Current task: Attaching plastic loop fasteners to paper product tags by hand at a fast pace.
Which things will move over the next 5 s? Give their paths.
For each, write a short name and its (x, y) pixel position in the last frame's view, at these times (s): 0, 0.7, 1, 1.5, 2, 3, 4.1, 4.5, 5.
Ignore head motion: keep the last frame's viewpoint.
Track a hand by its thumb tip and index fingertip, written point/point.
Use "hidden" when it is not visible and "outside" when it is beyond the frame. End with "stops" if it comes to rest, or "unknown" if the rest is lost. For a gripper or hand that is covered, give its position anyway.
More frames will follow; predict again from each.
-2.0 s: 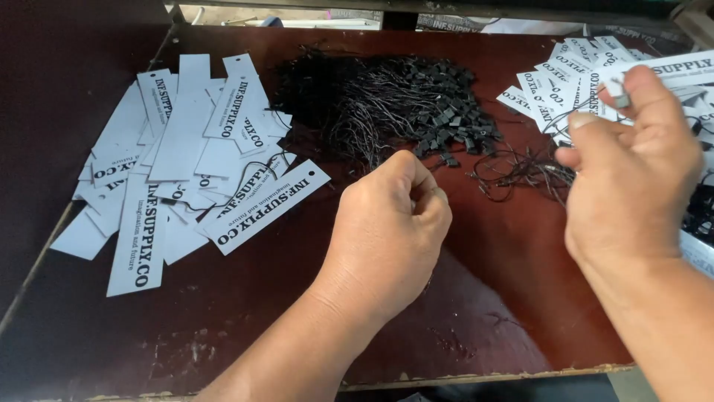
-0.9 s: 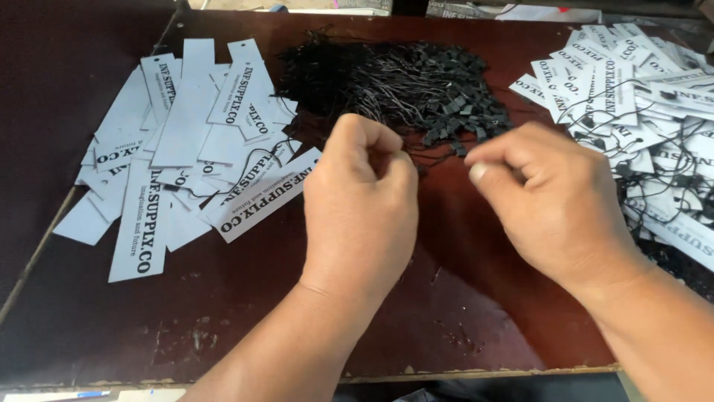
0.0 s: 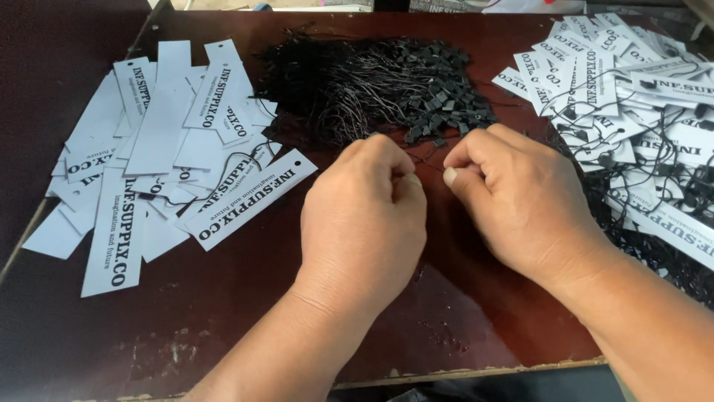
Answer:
black string loop fastener: (431, 163) (437, 166) (451, 154) (481, 137) (449, 147) (453, 150) (467, 184) stops
left hand: (399, 184)/(403, 187) (422, 173)/(406, 185) (428, 164)/(434, 149) (433, 145)/(436, 145) (438, 146)/(443, 150) (431, 142)/(436, 113) (220, 104)/(157, 100) (192, 119)/(161, 114) (208, 104)/(164, 103)
right hand: (462, 172)/(457, 179) (455, 167)/(469, 173) (452, 160)/(480, 165) (531, 124)/(522, 114) (466, 169)/(443, 142) (474, 161)/(468, 129) (469, 162)/(470, 176) stops

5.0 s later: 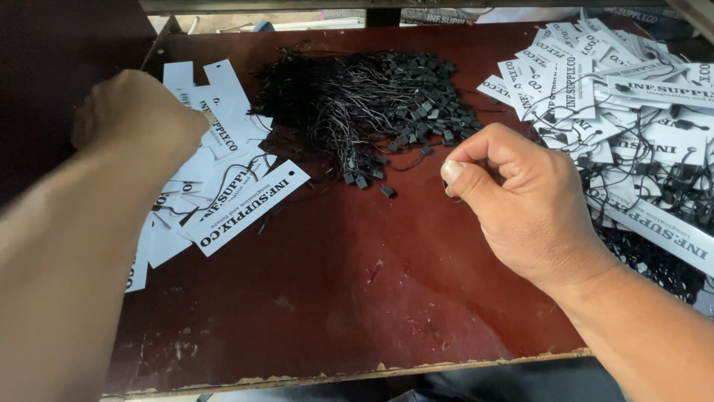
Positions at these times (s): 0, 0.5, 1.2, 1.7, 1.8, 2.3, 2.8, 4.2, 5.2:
white printed paper tag: (178, 80) (182, 93) (221, 98) (412, 218) (421, 222) (434, 210) (435, 193) (519, 98) (583, 75)
black string loop fastener: (448, 188) (449, 187) (447, 185) (443, 187) (444, 187) (449, 183) (451, 181) (426, 160) (544, 145)
left hand: (209, 120)/(169, 120) (223, 124)/(158, 117) (224, 107)/(214, 102) (404, 212)/(427, 169) (413, 232)/(446, 175) (429, 212)/(446, 150) (430, 211)/(452, 158) (364, 143)/(376, 154) (359, 184)/(374, 180)
right hand: (449, 166)/(451, 180) (452, 166)/(452, 179) (449, 165)/(451, 179) (451, 171)/(448, 179) (452, 170)/(449, 178) (455, 165)/(455, 177) (457, 163)/(448, 175) (465, 159)/(454, 167) (571, 118)/(579, 106)

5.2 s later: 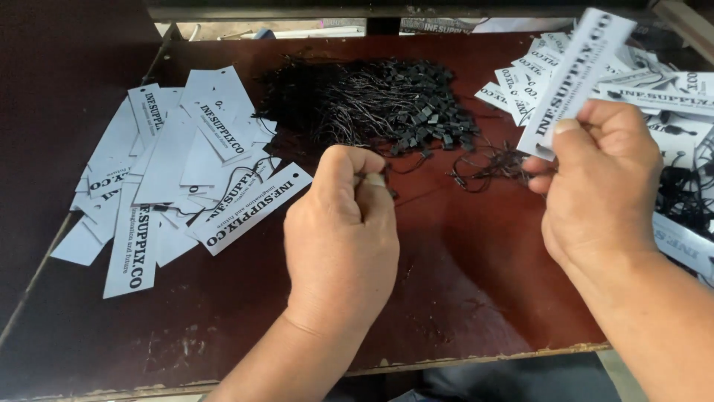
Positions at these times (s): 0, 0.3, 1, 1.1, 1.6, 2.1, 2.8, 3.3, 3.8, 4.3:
white printed paper tag: (576, 85) (578, 95) (641, 50) (616, 93) (536, 100) stops
black string loop fastener: (540, 151) (533, 150) (604, 111) (613, 132) hidden hidden hidden hidden hidden hidden
left hand: (364, 186)/(378, 182) (382, 205)/(394, 209) (373, 195)/(379, 180) (373, 194)/(381, 182) (374, 207)/(391, 206) (371, 211)/(390, 208) (374, 213)/(391, 207) stops
right hand: (565, 125)/(573, 114) (565, 131)/(577, 129) (630, 93)/(649, 69) (640, 90)/(666, 87) (422, 212)/(414, 193) (502, 175)/(492, 192) (481, 154)/(462, 150) (454, 167)/(431, 148) (451, 171)/(439, 166) (453, 162)/(459, 170)

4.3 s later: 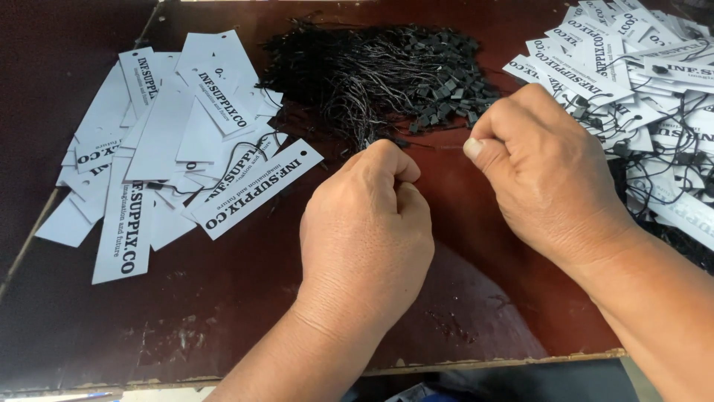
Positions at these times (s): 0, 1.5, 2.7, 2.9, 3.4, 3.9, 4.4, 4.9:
white printed paper tag: (220, 98) (220, 98) (220, 98) (220, 98) (220, 98) (213, 94) (207, 90) (228, 83)
black string loop fastener: (440, 146) (469, 128) (466, 130) (466, 128) (475, 148) (465, 180) (465, 181) (462, 176)
left hand: (394, 198)/(408, 195) (406, 126)/(419, 101) (409, 130)/(425, 138) (404, 131)/(420, 147) (463, 140)/(450, 129) (256, 89)/(168, 69) (198, 83)/(172, 65) (218, 43)/(211, 22)
right hand: (478, 141)/(484, 151) (488, 142)/(488, 91) (514, 121)/(509, 137) (520, 125)/(506, 140) (462, 165)/(464, 154) (483, 137)/(485, 146) (477, 144)/(477, 154) (482, 138)/(484, 147)

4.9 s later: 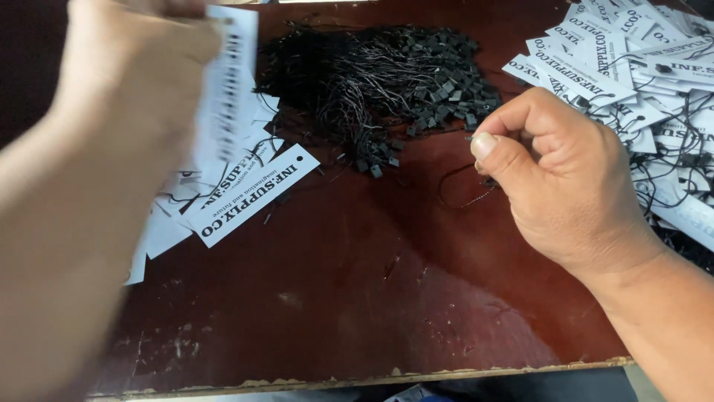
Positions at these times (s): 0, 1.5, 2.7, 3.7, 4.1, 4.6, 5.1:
white printed paper tag: (226, 89) (520, 173) (636, 55) (586, 68) stops
black string loop fastener: (462, 182) (442, 158) (600, 119) (624, 93) stops
black string loop fastener: hidden hidden hidden hidden hidden (407, 165) (528, 148)
left hand: (216, 48)/(209, 28) (420, 136)/(427, 162) (344, 179)/(349, 201) (330, 178)/(341, 180) (334, 176)/(345, 180) (369, 187)/(383, 130) (355, 121)/(361, 131)
right hand: (483, 141)/(485, 150) (451, 170)/(448, 151) (613, 100)/(596, 78) (396, 197)/(385, 187) (410, 187)/(408, 190) (434, 172)/(438, 171) (555, 98)/(554, 85)

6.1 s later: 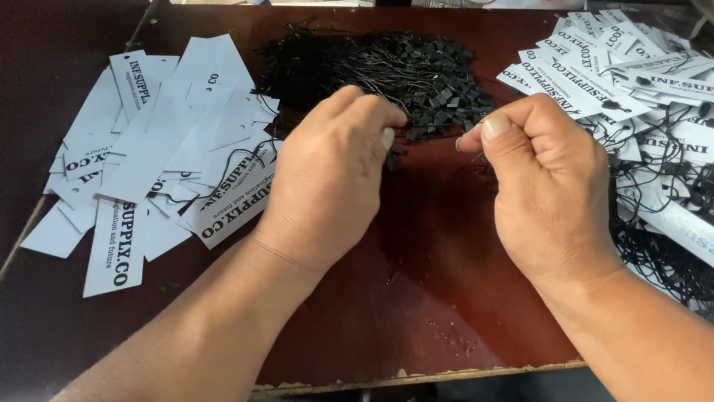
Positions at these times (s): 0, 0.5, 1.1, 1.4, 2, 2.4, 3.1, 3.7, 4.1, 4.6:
white printed paper tag: (145, 143) (145, 143) (145, 143) (145, 143) (149, 130) (153, 118) (442, 183) (448, 170) (435, 223) (522, 220)
black string loop fastener: (441, 134) (443, 139) (427, 150) (441, 163) (459, 190) (462, 191) (462, 190) (453, 180) (453, 169) (429, 177)
left hand: (379, 130)/(397, 127) (414, 148)/(418, 156) (431, 145)/(375, 185) (434, 150)/(376, 191) (193, 123)/(128, 131) (152, 138)/(110, 119) (420, 216)/(458, 164) (447, 195)/(463, 164) (431, 150)/(459, 164) (425, 163)/(418, 189)
right hand: (495, 122)/(478, 144) (474, 129)/(469, 138) (431, 170)/(427, 136) (430, 167)/(437, 176) (456, 149)/(455, 164) (455, 151)/(455, 166) (466, 149)/(462, 158) (460, 151)/(458, 160) (448, 158)/(447, 164) (431, 179)/(436, 173)

